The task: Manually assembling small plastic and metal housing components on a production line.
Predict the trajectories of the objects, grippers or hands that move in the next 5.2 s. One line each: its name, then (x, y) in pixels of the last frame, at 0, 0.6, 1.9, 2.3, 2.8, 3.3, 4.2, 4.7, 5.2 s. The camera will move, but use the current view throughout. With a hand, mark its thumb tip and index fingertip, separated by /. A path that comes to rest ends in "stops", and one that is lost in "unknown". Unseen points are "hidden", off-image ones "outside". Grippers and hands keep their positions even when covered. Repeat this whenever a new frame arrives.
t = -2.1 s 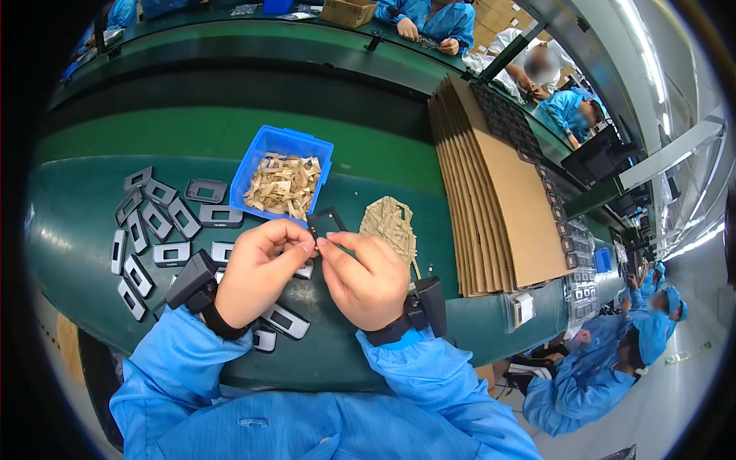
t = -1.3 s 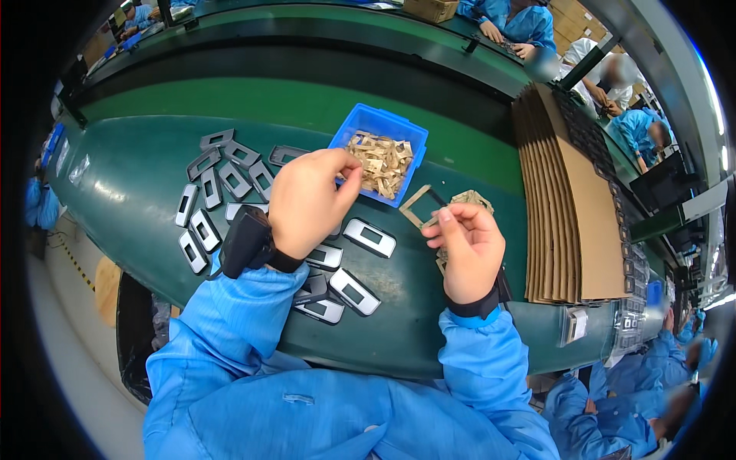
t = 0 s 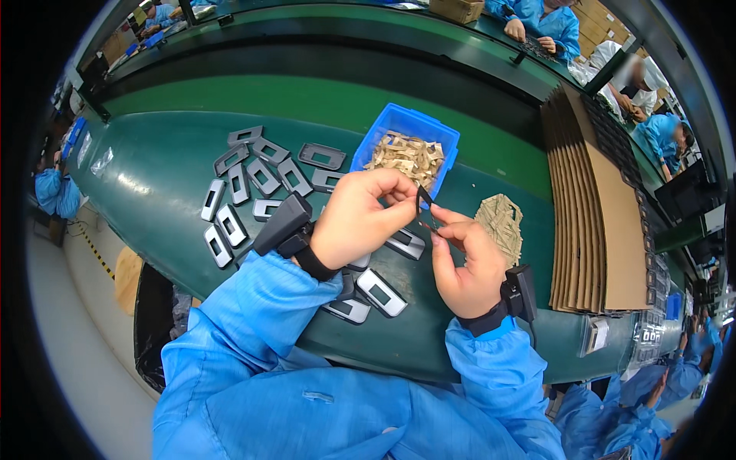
black U-shaped adhesive film with tan backing: (425, 207) hidden (434, 216) (439, 206) (447, 201) (443, 213) (481, 319) (447, 343) (422, 343)
grey plastic housing with window: (381, 292) (381, 292) (381, 292) (381, 292) (381, 292) (381, 292) (404, 328) (417, 345) (420, 345)
left hand: (408, 201)/(415, 201) (420, 223)/(415, 217) (381, 165)/(378, 153) (375, 156)/(370, 138) (397, 178)/(404, 155) (404, 221)/(418, 210) (390, 318)/(414, 312) (388, 345)/(411, 325) (395, 364)/(412, 334)
right hand: (437, 237)/(444, 231) (447, 233)/(446, 223) (447, 222)/(446, 226) (452, 218)/(449, 220) (461, 215)/(455, 213) (436, 235)/(458, 195) (478, 340)/(504, 317) (439, 362)/(462, 333) (425, 361)/(439, 330)

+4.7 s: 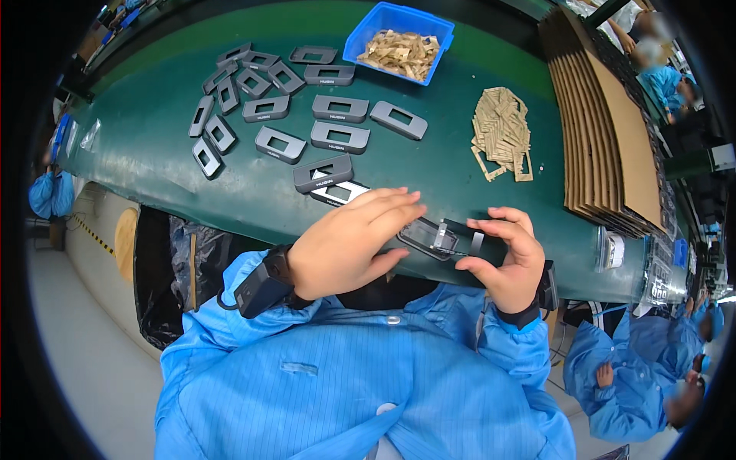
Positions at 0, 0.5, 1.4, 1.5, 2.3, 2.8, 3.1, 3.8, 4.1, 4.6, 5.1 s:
black U-shaped adhesive film with tan backing: (461, 238) (434, 239) (431, 238) (432, 237) (432, 236) (433, 237) (429, 233) (436, 231) (429, 225) (429, 231) (428, 238)
left hand: (396, 243)/(420, 213) (404, 267)/(421, 226) (404, 264)/(421, 232) (403, 263)/(420, 231) (404, 259)/(417, 231) (402, 257)/(418, 249) (400, 260)/(416, 246) (406, 262)/(424, 248) (400, 261)/(418, 245) (429, 262)/(430, 240) (418, 216)/(425, 200)
right hand: (453, 263)/(477, 225) (438, 262)/(451, 223) (442, 257)/(451, 220) (440, 257)/(449, 220) (439, 258)/(449, 219) (441, 257)/(447, 216) (437, 251)/(448, 210) (447, 244)/(457, 210) (436, 240)/(446, 206) (462, 225)/(467, 215) (445, 220)/(451, 220)

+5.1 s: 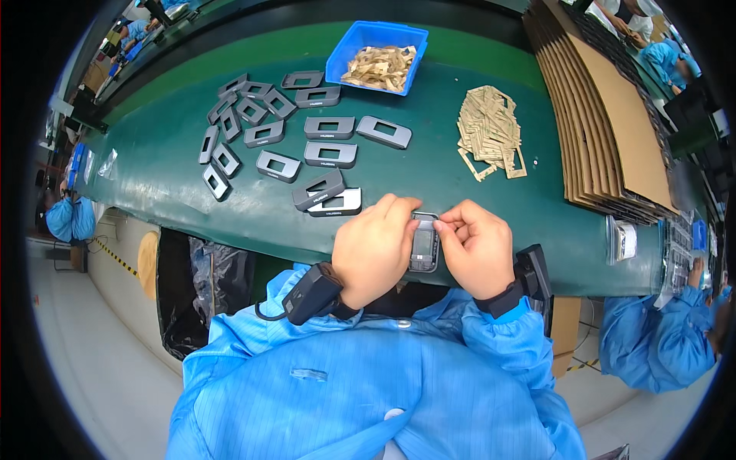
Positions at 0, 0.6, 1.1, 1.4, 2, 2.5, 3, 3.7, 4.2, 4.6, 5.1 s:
grey plastic housing with window: (423, 243) (429, 239) (455, 98) (435, 92) (440, 97) (396, 101) (404, 102) (440, 104) (455, 111) (399, 107) (393, 112)
left hand: (411, 223)/(416, 206) (419, 232)/(427, 203) (438, 76)/(438, 75) (424, 85)/(414, 61) (416, 93)/(412, 80) (360, 91)/(360, 90) (358, 90)/(351, 92) (369, 63)/(372, 44) (430, 113)/(438, 97) (365, 103)/(377, 89) (369, 94)/(378, 87)
right hand: (441, 224)/(447, 224) (440, 240)/(448, 207) (481, 72)/(475, 75) (460, 104)/(466, 95) (443, 125)/(451, 115) (411, 122)/(423, 107) (395, 125)/(409, 95) (467, 104)/(453, 89) (451, 117)/(453, 101) (415, 108)/(418, 99) (415, 94)/(415, 96)

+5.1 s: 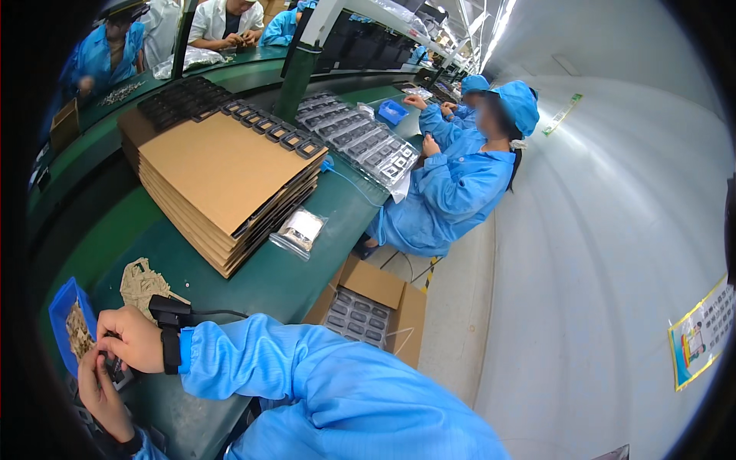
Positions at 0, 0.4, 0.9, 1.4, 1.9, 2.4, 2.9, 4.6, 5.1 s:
grey plastic housing with window: (112, 360) (106, 351) (100, 340) (114, 349) (114, 339) (105, 330) (106, 325) (105, 347) (100, 345)
left hand: (96, 360)/(94, 348) (102, 355)/(99, 351) (99, 361)/(88, 347) (102, 351)/(97, 349) (109, 349)/(97, 344) (114, 353)/(106, 347) (83, 348)/(80, 345) (110, 359)/(108, 351) (114, 363)/(110, 360)
right hand: (105, 341)/(106, 343) (105, 339)/(106, 334) (107, 338)/(102, 332) (116, 337)/(111, 334) (129, 351)/(103, 322) (128, 346)/(110, 335) (128, 344)/(109, 327) (126, 361)/(109, 345) (127, 362)/(117, 355)

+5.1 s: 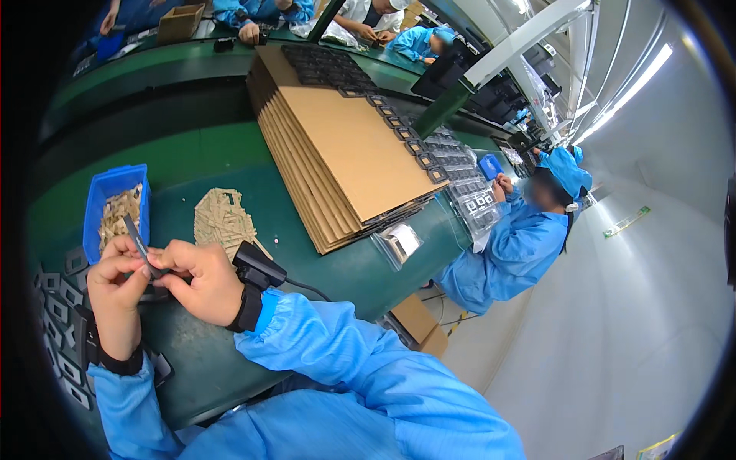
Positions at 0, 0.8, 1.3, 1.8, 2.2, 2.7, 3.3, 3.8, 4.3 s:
grey plastic housing with window: (140, 246) (155, 246) (168, 233) (178, 219) (186, 236) (182, 259) (186, 266) (161, 269) (218, 261)
left hand: (145, 272)/(144, 267) (151, 266)/(151, 258) (158, 259)/(155, 248) (118, 232)/(110, 225) (109, 233)/(112, 218) (162, 270)/(157, 242) (166, 273)/(162, 255) (150, 268)/(147, 250) (149, 299)/(154, 279)
right hand: (164, 279)/(157, 266) (168, 276)/(159, 256) (181, 268)/(173, 252) (186, 254)/(179, 224) (189, 225)/(183, 217) (177, 260)/(170, 241) (182, 246)/(177, 241) (163, 243)/(173, 244) (221, 279)/(207, 249)

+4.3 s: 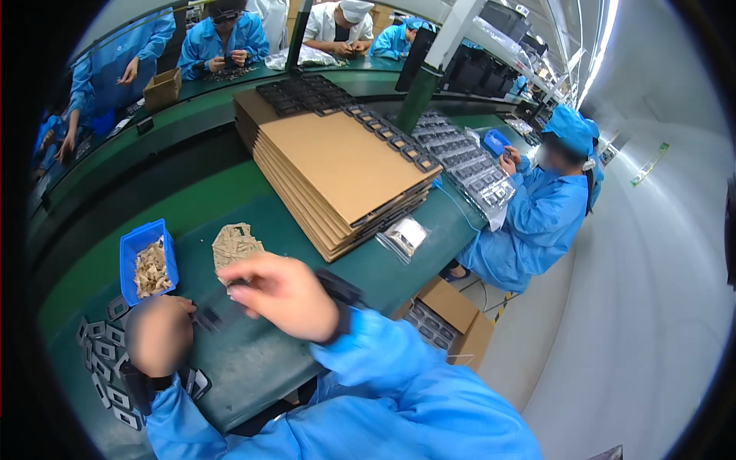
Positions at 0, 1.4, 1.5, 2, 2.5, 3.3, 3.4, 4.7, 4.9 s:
grey plastic housing with window: (236, 285) (311, 119) (310, 118) (311, 118) (315, 118) hidden hidden hidden hidden
grey plastic housing with window: (207, 317) (208, 324) (208, 324) (207, 325) (202, 322) (192, 316) (191, 314) (262, 366) (262, 366)
right hand: (236, 298)/(221, 275) (320, 124)/(316, 121) (320, 123)/(315, 120) (320, 122)/(320, 119) (341, 114)/(335, 111) (274, 313)/(267, 294) (272, 331)/(266, 313) (291, 285)/(294, 269) (277, 278)/(282, 245)

